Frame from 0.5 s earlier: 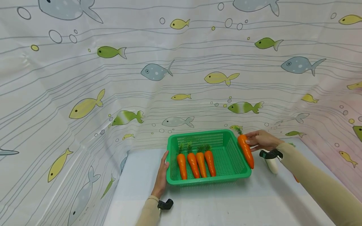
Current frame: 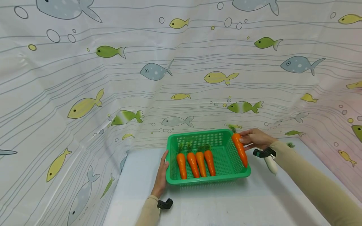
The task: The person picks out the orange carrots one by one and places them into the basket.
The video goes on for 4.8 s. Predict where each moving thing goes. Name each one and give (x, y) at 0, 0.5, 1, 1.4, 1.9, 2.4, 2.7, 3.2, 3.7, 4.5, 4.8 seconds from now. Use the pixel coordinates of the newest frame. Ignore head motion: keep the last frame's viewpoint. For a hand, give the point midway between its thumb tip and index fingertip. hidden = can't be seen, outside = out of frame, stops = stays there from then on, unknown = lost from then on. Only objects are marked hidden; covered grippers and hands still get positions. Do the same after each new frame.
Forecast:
orange carrot with green top: (240, 148) (231, 149) (225, 153) (222, 155) (219, 158) (218, 159) (217, 160) stops
right hand: (235, 138) (227, 139) (219, 143) (217, 145) (215, 148) (214, 150) (213, 151) stops

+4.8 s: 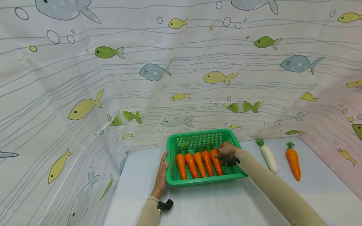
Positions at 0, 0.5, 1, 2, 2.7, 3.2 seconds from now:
right hand: (213, 154) (213, 154) (213, 154) (213, 154) (214, 154) (217, 146)

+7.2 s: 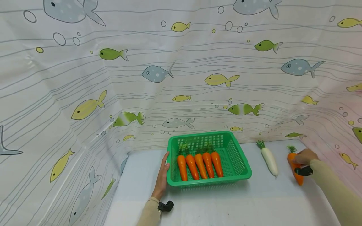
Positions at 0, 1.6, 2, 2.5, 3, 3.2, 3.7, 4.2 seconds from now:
orange carrot with green top: hidden hidden (267, 156) (259, 154) (252, 153) (249, 153) (245, 151) (243, 148)

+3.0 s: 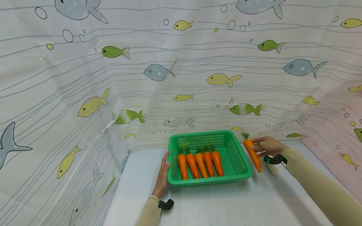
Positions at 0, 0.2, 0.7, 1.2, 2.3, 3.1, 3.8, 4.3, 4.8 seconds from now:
orange carrot with green top: (252, 153) (249, 153) (245, 151) (243, 148) (229, 154) (224, 158) stops
right hand: (249, 145) (246, 144) (242, 142) (240, 139) (225, 145) (222, 150) (222, 152) (222, 153) (221, 156)

